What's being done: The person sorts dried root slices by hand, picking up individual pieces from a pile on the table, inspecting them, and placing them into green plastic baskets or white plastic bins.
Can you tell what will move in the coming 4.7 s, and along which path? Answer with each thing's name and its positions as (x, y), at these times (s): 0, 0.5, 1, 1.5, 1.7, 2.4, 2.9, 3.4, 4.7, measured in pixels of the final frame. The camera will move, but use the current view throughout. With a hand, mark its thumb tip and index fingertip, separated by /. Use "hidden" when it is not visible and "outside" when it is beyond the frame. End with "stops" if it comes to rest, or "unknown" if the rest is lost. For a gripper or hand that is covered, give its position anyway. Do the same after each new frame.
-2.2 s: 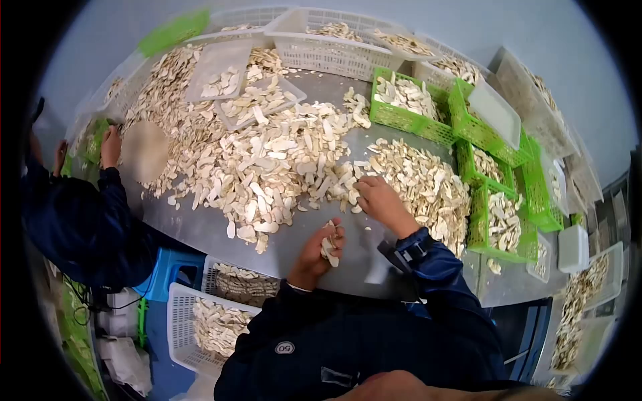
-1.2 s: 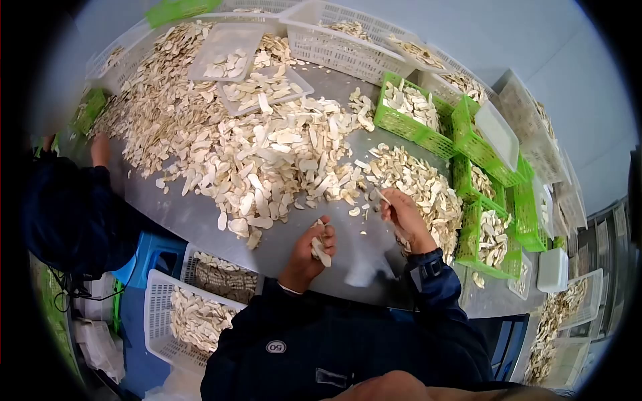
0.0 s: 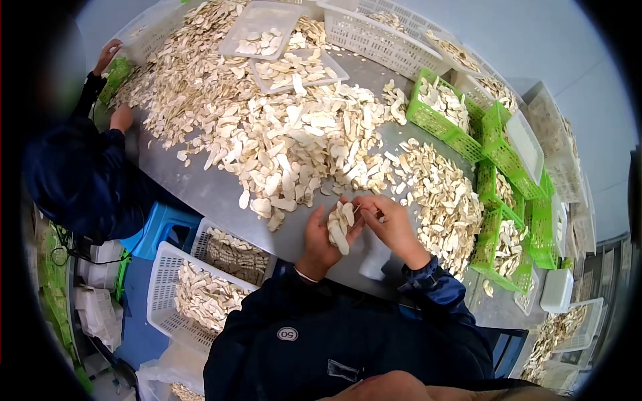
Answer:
tapered dried root slice: (356, 209) (351, 212) (359, 217) (358, 209) (395, 177) hidden hidden hidden hidden
right hand: (364, 214)/(362, 202) (350, 212)/(347, 201) (366, 201)/(359, 198) (372, 205)/(366, 199) (412, 178)/(405, 170) (396, 164)/(394, 155) (405, 168)/(401, 162) (391, 172)/(390, 177) (383, 173)/(386, 160)

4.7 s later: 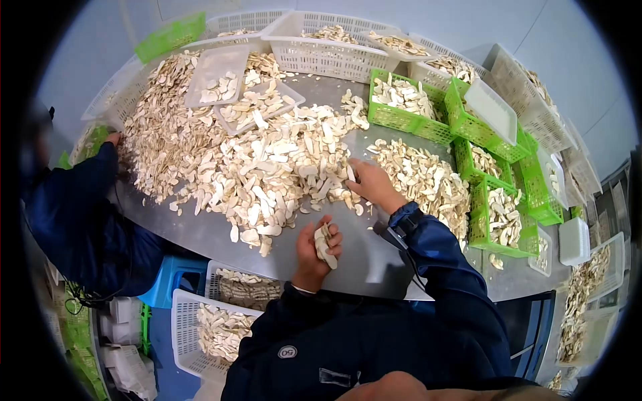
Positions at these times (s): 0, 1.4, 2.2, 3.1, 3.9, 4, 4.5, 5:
oval dried root slice: hidden hidden hidden hidden (366, 222) (366, 222) (354, 241) (368, 230)
left hand: (309, 222)/(328, 217) (308, 222)/(324, 213) (310, 222)/(324, 211) (306, 226)/(321, 215) (240, 332)/(230, 326) (220, 314)/(219, 311) (249, 249)/(252, 239) (367, 248)/(375, 227)
right hand: (353, 179)/(353, 167) (350, 193)/(349, 179) (341, 202)/(340, 190) (373, 201)/(381, 209) (376, 222)/(370, 214) (375, 223)/(370, 218) (365, 239)/(361, 236) (371, 236)/(370, 234)

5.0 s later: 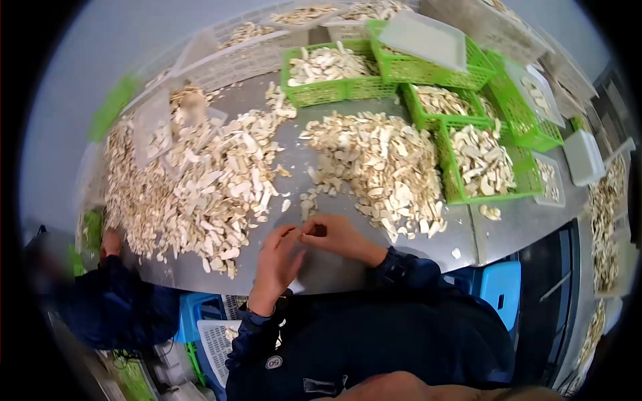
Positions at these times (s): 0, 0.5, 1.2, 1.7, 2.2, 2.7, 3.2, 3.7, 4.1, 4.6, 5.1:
oval dried root slice: (299, 235) (307, 226) (322, 245) (318, 237) (320, 241) (319, 242) (324, 238) (325, 228) hidden hidden hidden
pale dried root slice: hidden hidden hidden (306, 163) (392, 109) hidden hidden hidden hidden hidden hidden
left hand: (303, 253)/(299, 231) (305, 239)/(304, 223) (315, 242)/(320, 234) (307, 238)/(313, 227) (308, 239)/(313, 228) (312, 244)/(312, 228) (312, 244)/(314, 227) (312, 240)/(313, 229) (284, 233)/(281, 222) (280, 205)/(275, 204) (306, 209)/(307, 199)
right hand: (305, 239)/(307, 235) (314, 233)/(314, 224) (405, 180)/(402, 173) (311, 165)/(313, 169) (402, 123)/(394, 123) (461, 245)/(464, 238) (394, 208)/(396, 200) (334, 237)/(336, 227) (340, 216)/(340, 190) (315, 201)/(313, 186) (315, 203)/(310, 204)

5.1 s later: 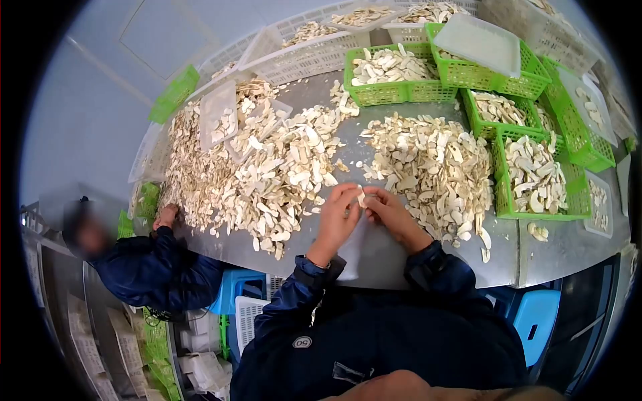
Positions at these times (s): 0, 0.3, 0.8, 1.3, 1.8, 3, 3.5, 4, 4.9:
long white root slice: (361, 196) (365, 195) (355, 203) (351, 208) (361, 201) (353, 207) (346, 210) (349, 211) (370, 211)
left hand: (357, 203)/(359, 193) (355, 210)/(355, 205) (352, 210)/(355, 210) (351, 214)/(355, 212) (337, 210)/(338, 206) (350, 208)/(348, 211) (347, 216)/(342, 208) (335, 210)/(337, 206) (344, 211)/(346, 212)
right hand: (366, 198)/(363, 199) (363, 203)/(365, 209) (356, 210)/(362, 214) (353, 212)/(352, 213) (363, 205)/(360, 195) (360, 208)/(354, 207) (356, 209)/(359, 216) (356, 213)/(355, 213) (378, 185)/(367, 183)

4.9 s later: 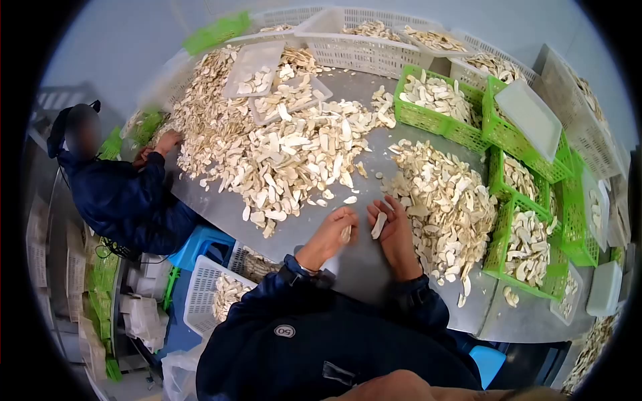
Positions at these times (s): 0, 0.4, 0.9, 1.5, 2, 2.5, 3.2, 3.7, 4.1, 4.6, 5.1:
long white root slice: (379, 225) (378, 220) (369, 212) (368, 214) (366, 215) (367, 216) (368, 215) hidden hidden hidden hidden
short dried root slice: (346, 234) (347, 235) (347, 236) (348, 237) (347, 238) (346, 237) (345, 236) (354, 220) (361, 230) (397, 215) (393, 217)
left hand: (355, 215)/(356, 217) (372, 231)/(374, 233) (360, 218)/(362, 220) (358, 218)/(361, 218) (357, 219)/(359, 217) (357, 217)/(359, 216) (351, 217)/(354, 215) (341, 202)/(356, 195) (339, 177)/(345, 162) (356, 189)/(348, 171) (353, 187)/(349, 178)
right hand: (397, 204)/(385, 197) (391, 208)/(385, 196) (369, 219)/(368, 219) (368, 220)/(366, 220) (367, 221)/(367, 222) (367, 222)/(366, 218) (369, 220)/(369, 222) (378, 214)/(381, 201) (356, 232)/(350, 224) (386, 211)/(381, 206) (382, 213)/(377, 210)

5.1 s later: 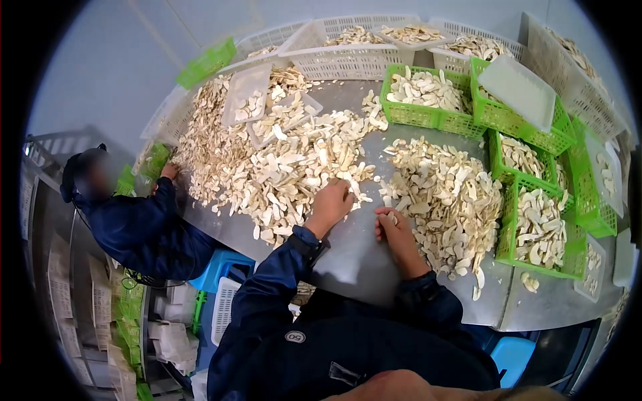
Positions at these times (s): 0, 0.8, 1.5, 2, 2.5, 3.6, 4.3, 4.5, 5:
oblong dried root slice: (355, 187) (356, 186) (397, 221) (395, 232) hidden hidden hidden hidden hidden
small root slice fragment: hidden hidden hidden hidden (379, 209) (371, 211) (360, 220) (350, 213) (365, 213)
left hand: (351, 195)/(347, 186) (354, 196)/(351, 194) (367, 187)/(366, 183) (361, 182)/(359, 173) (375, 202)/(374, 193) (368, 217)/(369, 212) (354, 222)/(352, 220) (340, 217)/(339, 215) (317, 223)/(317, 221)
right hand: (381, 216)/(376, 214) (381, 216)/(375, 213) (396, 205)/(391, 203) (389, 210)/(385, 208) (384, 212)/(382, 212) (379, 217)/(378, 212) (360, 225)/(359, 217) (346, 221)/(344, 214) (356, 217)/(356, 211)

